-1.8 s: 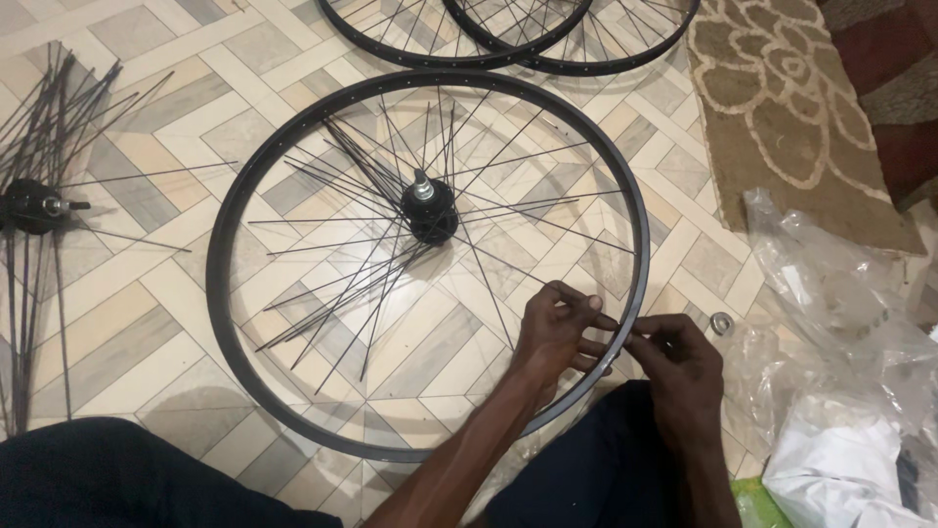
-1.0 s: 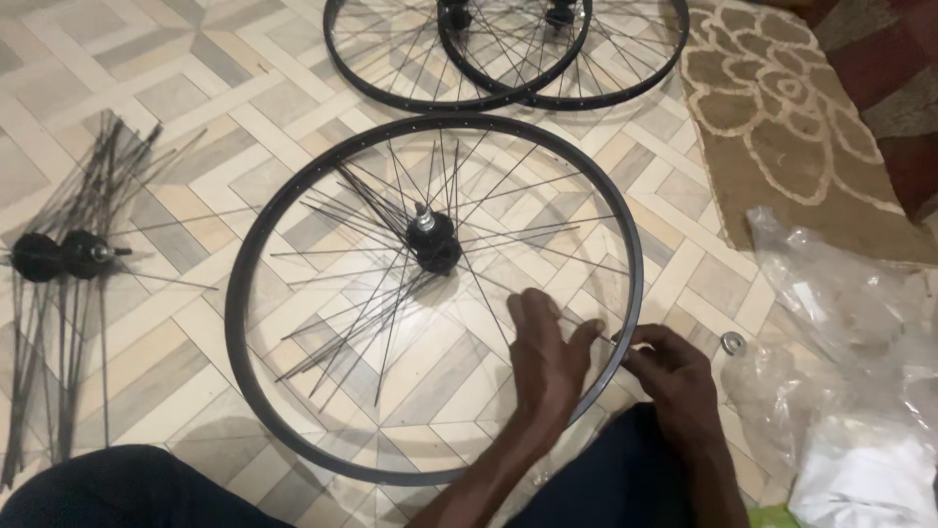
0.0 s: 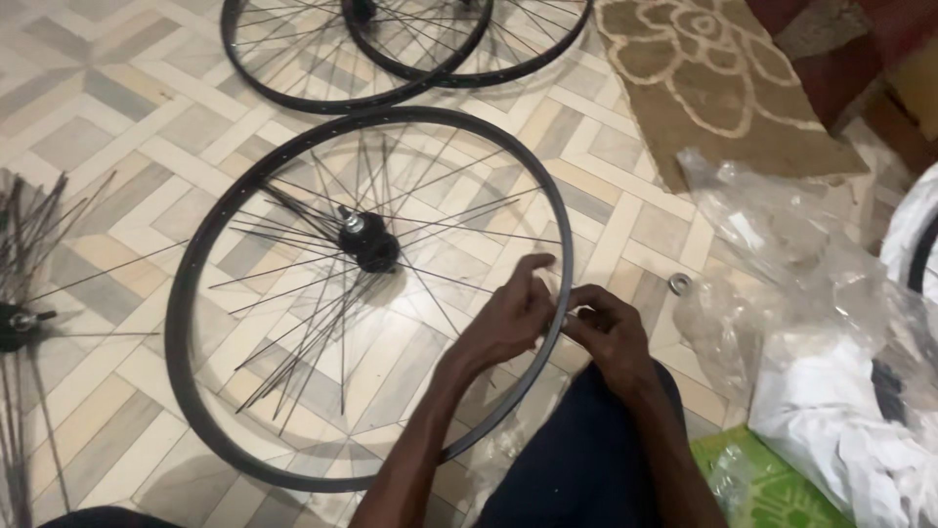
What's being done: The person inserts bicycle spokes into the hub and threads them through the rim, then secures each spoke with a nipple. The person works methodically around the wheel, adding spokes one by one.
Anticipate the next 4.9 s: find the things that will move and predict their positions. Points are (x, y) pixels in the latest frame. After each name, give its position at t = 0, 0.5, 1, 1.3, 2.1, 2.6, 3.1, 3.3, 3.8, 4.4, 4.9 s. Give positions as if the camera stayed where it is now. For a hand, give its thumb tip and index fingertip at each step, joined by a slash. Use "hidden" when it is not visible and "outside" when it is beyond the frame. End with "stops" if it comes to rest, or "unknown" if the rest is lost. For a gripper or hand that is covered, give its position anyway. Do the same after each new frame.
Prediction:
partly laced black bicycle wheel: (368, 290) (373, 290) (372, 290) (373, 290) (380, 284) (383, 283) stops
thin black spoke: (443, 312) (443, 312) (443, 312) (443, 312) (464, 287) (480, 264) stops
left hand: (550, 299)/(551, 262) (553, 292)/(552, 259) (557, 297)/(555, 255) (556, 296)/(554, 254) (528, 333)/(522, 332) (542, 280)/(543, 290) (547, 280)/(541, 289) (549, 278)/(543, 288) (550, 280)/(545, 288) (547, 280)/(537, 291) (559, 297)/(562, 274)
right hand: (562, 322)/(561, 310) (565, 320)/(563, 308) (566, 319)/(564, 309) (565, 319)/(562, 309) (593, 296)/(588, 288) (613, 299)/(607, 287) (608, 307)/(603, 298) (605, 312)/(603, 302) (600, 319)/(605, 307) (587, 313)/(590, 301) (579, 314)/(575, 301)

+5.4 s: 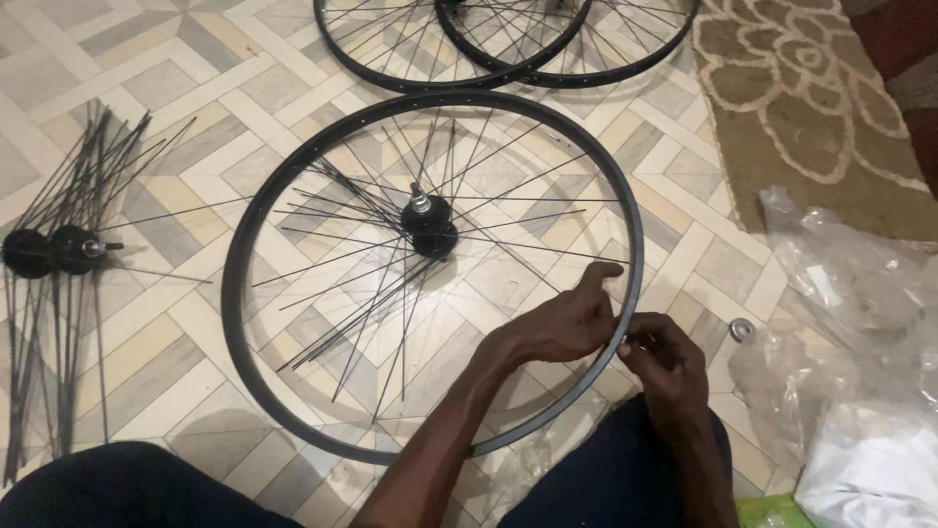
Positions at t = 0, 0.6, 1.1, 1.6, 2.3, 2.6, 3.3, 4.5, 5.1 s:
partly laced black bicycle wheel: (432, 271) (429, 272) (444, 271) (451, 270) stops
left hand: (618, 318)/(615, 274) (613, 318)/(612, 269) (613, 317)/(619, 275) (617, 316)/(618, 274) (423, 282)/(407, 256) (446, 295)/(424, 271) (445, 303)/(436, 270) (487, 279)/(499, 257) (411, 239)/(417, 220)
right hand: (622, 346)/(624, 329) (616, 347)/(620, 333) (621, 343)/(624, 328) (623, 340)/(627, 327) (620, 337)/(621, 325) (620, 333)/(620, 321) (612, 336)/(621, 318) (631, 327)/(625, 317) (625, 341)/(619, 326)

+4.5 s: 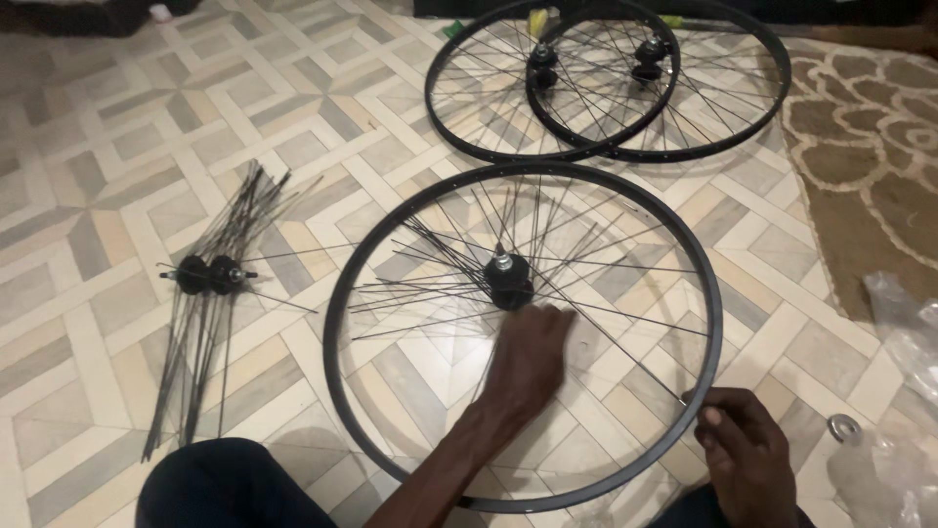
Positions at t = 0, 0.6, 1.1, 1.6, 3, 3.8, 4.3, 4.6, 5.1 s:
partly laced black bicycle wheel: (522, 327) (524, 327) (524, 323) (527, 326) (514, 335) (490, 341) (488, 345) (482, 342) (478, 339)
thin black spoke: hidden hidden hidden (548, 427) (561, 398) (585, 376) (586, 383) (579, 368) (583, 366)
left hand: (555, 339)/(569, 319) (484, 293)/(492, 275) (491, 332)/(491, 326) (525, 313)/(542, 321) (514, 353)/(519, 343) (622, 391)/(550, 355) (667, 428)/(675, 428) (665, 411)/(667, 401) (667, 408)/(660, 395)
right hand: (709, 411)/(702, 399) (702, 426)/(696, 408) (712, 425)/(691, 395) (713, 338)/(722, 327) (699, 327)/(702, 318) (699, 333)/(700, 324) (738, 361)/(731, 347) (753, 397)/(743, 379) (744, 452)/(733, 436)

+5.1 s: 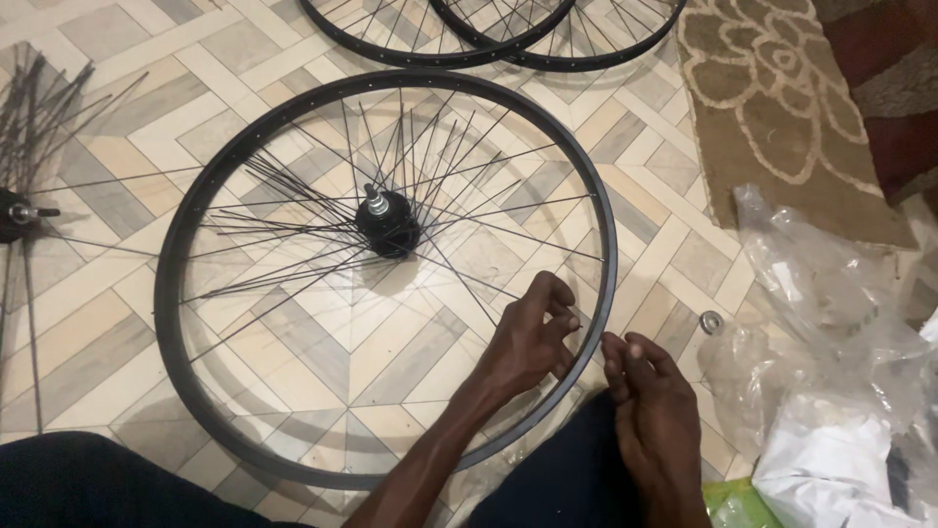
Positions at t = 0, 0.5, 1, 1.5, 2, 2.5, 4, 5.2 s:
partly laced black bicycle wheel: (385, 271) (394, 266) (398, 265) (402, 263) (404, 264) (398, 264) (422, 261) (395, 267)
left hand: (573, 321)/(566, 309) (591, 317)/(585, 309) (598, 317)/(591, 309) (610, 329)/(596, 314) (602, 318)/(594, 310) (595, 315)/(586, 311) (592, 300)/(591, 276) (592, 302)/(585, 277)
right hand: (635, 350)/(625, 337) (650, 346)/(631, 341) (649, 346)/(638, 328) (639, 343)/(642, 328) (631, 344)/(640, 331) (624, 334)/(631, 324) (609, 326)/(609, 311) (596, 327)/(594, 315)

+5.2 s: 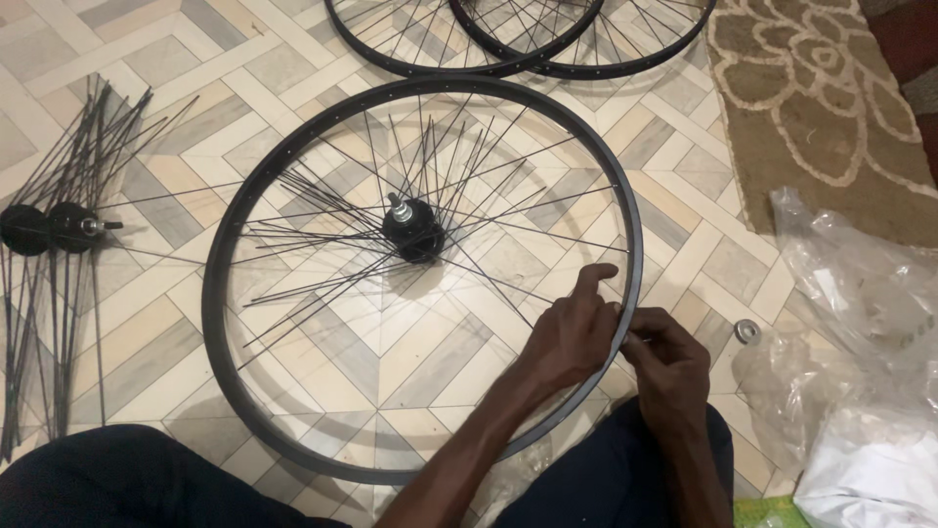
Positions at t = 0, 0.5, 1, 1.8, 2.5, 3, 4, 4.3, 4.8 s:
thin black spoke: (501, 295) (504, 294) (529, 269) stops
left hand: (618, 310)/(611, 284) (567, 348)/(565, 351) (596, 295)/(601, 306) (598, 300)/(594, 311) (596, 301)/(592, 313) (595, 303)/(560, 306) (620, 311)/(624, 265) (613, 313)/(618, 264) (607, 312)/(609, 256)
right hand: (623, 335)/(622, 323) (636, 326)/(635, 310) (672, 332)/(654, 322) (654, 344)/(656, 333) (642, 353)/(650, 342) (632, 340)/(631, 332) (624, 340)/(628, 323) (621, 345)/(626, 326) (675, 334)/(647, 305)

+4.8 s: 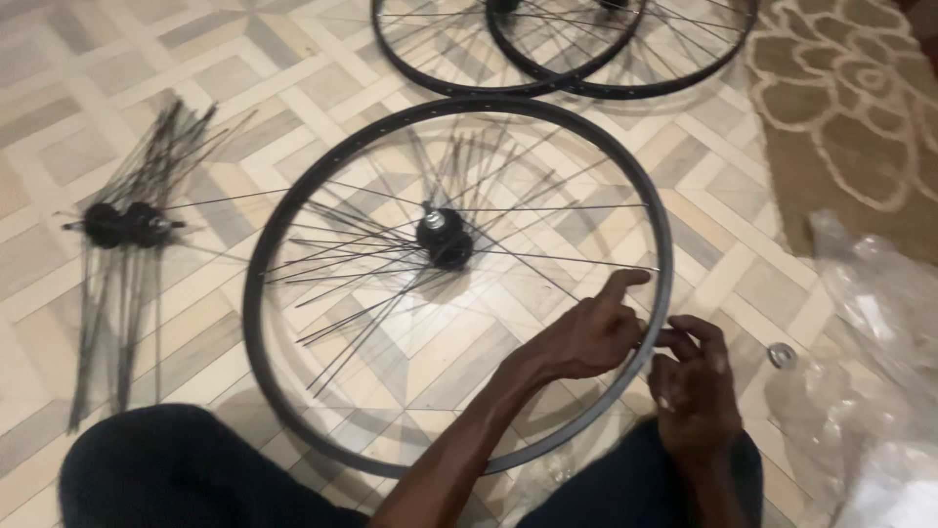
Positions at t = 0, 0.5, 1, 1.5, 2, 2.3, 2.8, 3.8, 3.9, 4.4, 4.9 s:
partly laced black bicycle wheel: (456, 282) (473, 276) (478, 275) (499, 273) (511, 267) (504, 266) (489, 270) (478, 268) stops
left hand: (633, 328)/(637, 273) (647, 323)/(655, 276) (635, 306)/(645, 270) (287, 208)/(274, 215) (298, 219)/(307, 228) (297, 219)/(295, 214) (430, 261)/(395, 207) (431, 276)/(433, 253) (436, 271)/(427, 256) (442, 289)/(426, 258) (427, 273)/(425, 272)
right hand: (704, 354)/(675, 323) (763, 346)/(674, 308) (714, 340)/(672, 307) (676, 349)/(692, 318) (686, 357)/(705, 326) (679, 340)/(691, 317) (672, 324)/(673, 300) (649, 331)/(658, 306) (636, 337)/(653, 303) (617, 341)/(652, 292) (624, 332)/(655, 280)

